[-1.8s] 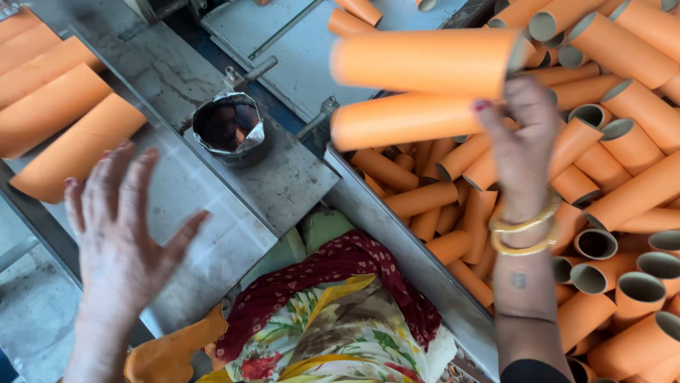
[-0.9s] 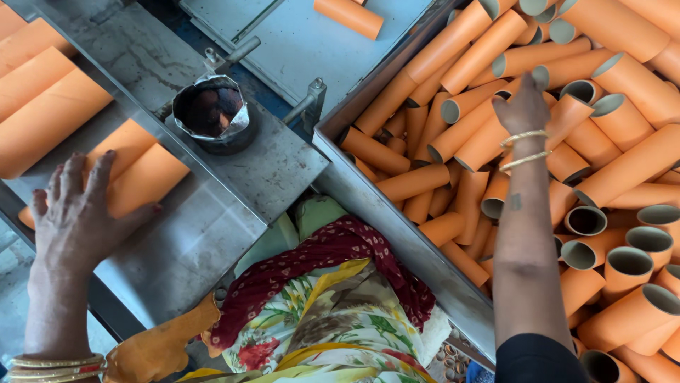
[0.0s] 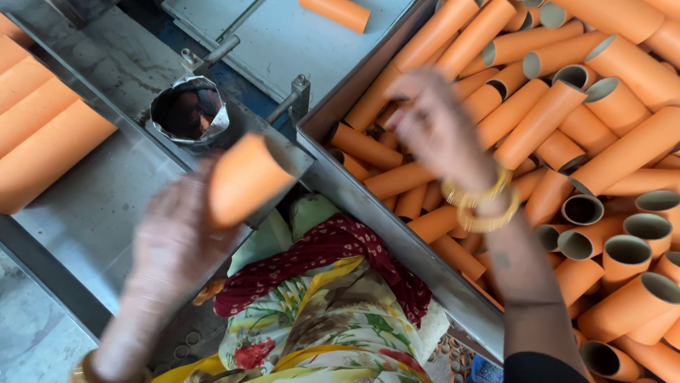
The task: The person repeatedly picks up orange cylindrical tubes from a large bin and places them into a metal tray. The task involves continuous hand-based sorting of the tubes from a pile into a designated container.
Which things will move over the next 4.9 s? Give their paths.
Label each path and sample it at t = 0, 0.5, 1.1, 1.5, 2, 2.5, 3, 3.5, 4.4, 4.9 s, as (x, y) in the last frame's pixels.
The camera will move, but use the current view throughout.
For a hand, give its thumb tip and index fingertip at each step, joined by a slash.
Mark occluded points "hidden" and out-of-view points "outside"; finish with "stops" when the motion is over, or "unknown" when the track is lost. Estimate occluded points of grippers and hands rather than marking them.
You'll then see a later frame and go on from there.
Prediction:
orange cardboard tube: (244, 181) (89, 158) (61, 136) (61, 136) (61, 136) hidden hidden hidden hidden hidden
orange cardboard tube: (540, 122) (513, 120) (161, 155) (86, 154) (82, 166) (82, 166) hidden hidden hidden hidden
orange cardboard tube: hidden hidden hidden (452, 107) (287, 193) (122, 160) (109, 145) (109, 145) (109, 145) hidden
orange cardboard tube: hidden (492, 169) (492, 169) (492, 169) (492, 169) (477, 154) (308, 200) (119, 171) (67, 159) (67, 159)
orange cardboard tube: hidden hidden hidden hidden hidden hidden hidden (422, 207) (176, 192) (73, 148)
orange cardboard tube: (398, 179) (398, 179) (398, 179) (398, 179) (398, 179) (398, 179) (398, 179) (398, 179) (402, 160) (434, 97)
left hand: (236, 226)/(210, 157) (108, 190)/(60, 145) (167, 205)/(126, 141) (118, 198)/(58, 150) (247, 235)/(249, 173) (129, 204)/(82, 155) (270, 248)/(260, 180) (122, 218)/(74, 170) (178, 230)/(139, 177) (211, 223)/(169, 165)
right hand: (410, 126)/(416, 101) (527, 100)/(537, 83) (395, 129)/(400, 104) (464, 105)/(460, 88) (409, 158)/(404, 131) (494, 141)/(499, 137) (399, 201)/(392, 182) (420, 217)/(416, 199) (423, 141)/(432, 119) (447, 130)/(446, 118)

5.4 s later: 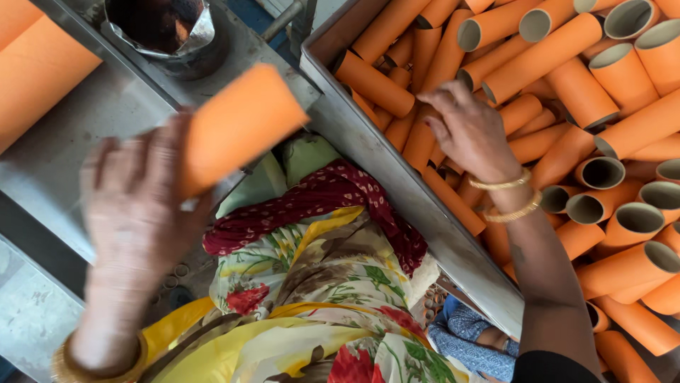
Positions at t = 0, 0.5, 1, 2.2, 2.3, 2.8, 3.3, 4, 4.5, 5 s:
orange cardboard tube: (239, 128) (72, 112) (28, 143) outside outside outside hidden hidden hidden hidden
pair of orange cardboard tubes: hidden (488, 107) (459, 47) (87, 141) (86, 140) outside outside outside outside hidden
orange cardboard tube: hidden hidden hidden (468, 156) (462, 152) (329, 159) (72, 148) stops
orange cardboard tube: (374, 84) (374, 84) (374, 84) (374, 84) (374, 84) (367, 92) (362, 98) (446, 67) (145, 174) (114, 162)
orange cardboard tube: hidden hidden hidden hidden hidden hidden hidden hidden (419, 149) (437, 140)
left hand: (207, 179)/(178, 108) (76, 165)/(10, 113) (67, 160)/outside (120, 196)/(43, 153) (115, 192)/(37, 151) (270, 240)/(215, 153) (94, 202)/(15, 154) (230, 220)/(173, 142) (151, 225)/(91, 159) (156, 214)/(102, 157)
right hand: (432, 125)/(428, 105) (474, 121)/(475, 117) (537, 65)/(542, 47) (481, 132)/(507, 103) (472, 124)/(482, 101) (409, 184)/(412, 180) (380, 135)/(389, 89) (465, 117)/(514, 62) (399, 179)/(404, 146) (456, 137)/(451, 118)

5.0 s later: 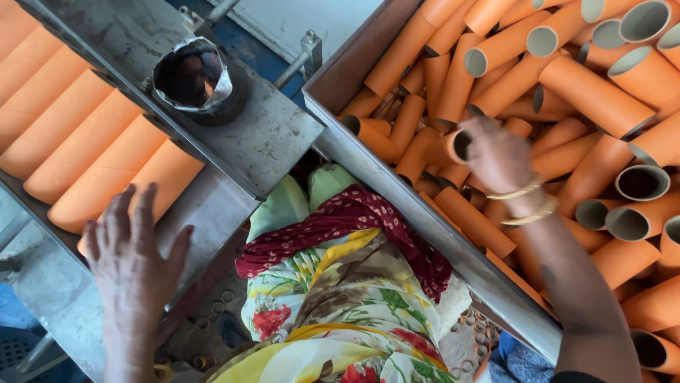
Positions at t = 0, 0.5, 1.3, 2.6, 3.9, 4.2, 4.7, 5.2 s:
orange cardboard tube: (154, 186) (117, 175) (117, 175) hidden hidden hidden hidden hidden
orange cardboard tube: (452, 149) (313, 221) (137, 194) (137, 194) hidden hidden hidden hidden
orange cardboard tube: hidden hidden (457, 101) (197, 170) (197, 170) (197, 170) hidden hidden
orange cardboard tube: hidden hidden hidden (512, 135) (168, 188) stops
orange cardboard tube: hidden hidden hidden hidden hidden (540, 231) (444, 246) (204, 180)
left hand: (191, 230)/(147, 183) (278, 254)/(262, 197) (214, 236)/(177, 193) (251, 242)/(220, 195) (228, 234)/(196, 205) (220, 244)/(188, 212) (381, 291)/(373, 231) (213, 222)/(174, 177)
right hand: (473, 145)/(466, 127) (378, 173)/(356, 160) (469, 125)/(487, 113) (489, 159)/(525, 110) (510, 205)/(513, 189) (510, 219)/(500, 211) (450, 309)/(457, 309) (576, 197)/(601, 170)

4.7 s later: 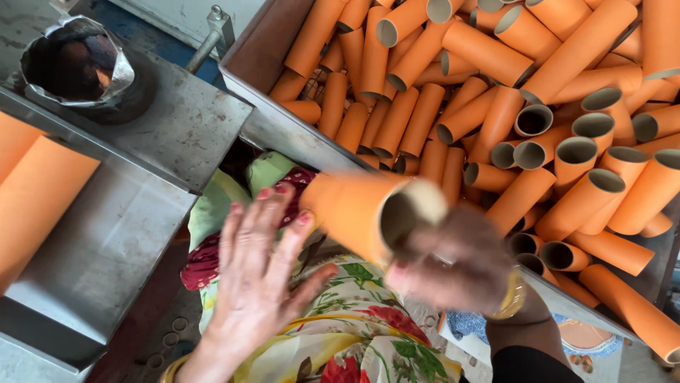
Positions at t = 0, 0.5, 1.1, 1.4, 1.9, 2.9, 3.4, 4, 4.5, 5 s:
orange cardboard tube: (372, 213) (100, 203) (60, 201) (57, 198) outside outside hidden hidden hidden hidden
pair of orange cardboard tubes: (537, 136) (537, 136) (536, 128) (515, 130) (435, 108) (34, 243) (88, 225) (84, 208) (25, 173) (25, 173)
orange cardboard tube: hidden hidden hidden hidden hidden hidden (563, 191) (551, 189) (360, 252) (99, 234)
left hand: (326, 275)/(301, 215) (122, 247)/(52, 205) (81, 237)/(8, 206) (69, 233)/(3, 211) (27, 246)/outside (83, 294)/outside (120, 284)/(72, 249) (141, 275)/(104, 246) (320, 268)/(317, 225) (132, 270)/(98, 247)
right hand: (389, 273)/(394, 271) (483, 149)/(498, 121) (511, 146)/(513, 107) (515, 142)/(511, 102) (526, 102)/(558, 65) (93, 174)/(76, 164) (263, 142)/(249, 114) (549, 186)/(555, 176) (412, 242)/(398, 228) (513, 204)/(516, 175)

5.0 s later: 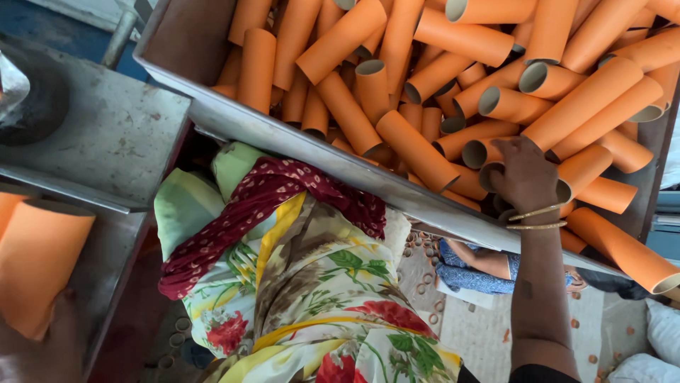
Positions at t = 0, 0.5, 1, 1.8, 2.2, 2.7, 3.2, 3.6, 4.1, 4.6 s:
orange cardboard tube: (40, 266) (41, 256) outside outside outside outside outside hidden hidden hidden
pair of orange cardboard tubes: (491, 165) (524, 141) (203, 188) outside outside outside stops
orange cardboard tube: hidden hidden hidden hidden hidden (366, 75) (169, 256) (13, 294) outside outside
orange cardboard tube: hidden hidden hidden hidden hidden hidden (388, 89) (426, 51) (414, 19) (107, 303)
left hand: (94, 294)/(48, 277) (68, 282)/outside (12, 325)/outside (107, 314)/outside (82, 316)/outside (73, 315)/outside (204, 290)/(146, 234) (65, 315)/outside (99, 298)/outside (175, 315)/(88, 276)
right hand: (492, 170)/(493, 140) (543, 131)/(546, 125) (321, 184)/(314, 143) (318, 80)/(310, 55) (351, 99)/(339, 70) (447, 55)/(440, 37) (304, 193)/(284, 174) (421, 81)/(423, 48) (452, 47)/(469, 41) (254, 159)/(239, 122)

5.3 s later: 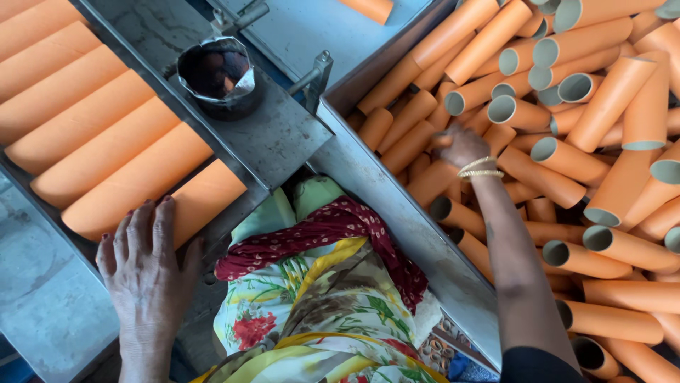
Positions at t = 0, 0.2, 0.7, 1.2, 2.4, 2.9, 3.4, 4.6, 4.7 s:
orange cardboard tube: (202, 202) (185, 194) (173, 195) (173, 195) (173, 195) (173, 195) hidden hidden hidden
orange cardboard tube: hidden (462, 160) (489, 189) (276, 224) (131, 156) stops
orange cardboard tube: (430, 183) (444, 192) (470, 238) (399, 242) (267, 225) (193, 184) (159, 188) stops
orange cardboard tube: hidden hidden hidden hidden hidden (484, 194) (447, 190) (170, 201) (170, 201)
orange cardboard tube: hidden hidden hidden hidden hidden hidden (444, 256) (331, 263) (330, 272)
left hand: (198, 240)/(164, 199) (201, 238)/(166, 199) (319, 279)/(305, 213) (261, 265)/(234, 205) (260, 261)/(235, 204) (204, 234)/(170, 197) (278, 279)/(267, 215) (259, 259)/(237, 202) (304, 304)/(291, 235)
right hand: (439, 154)/(452, 128) (451, 168)/(459, 164) (522, 225)/(551, 220) (432, 222)/(445, 209) (433, 178)/(450, 148) (491, 187)/(486, 183) (510, 258)/(515, 239) (380, 250)/(368, 245) (360, 266)/(355, 255)

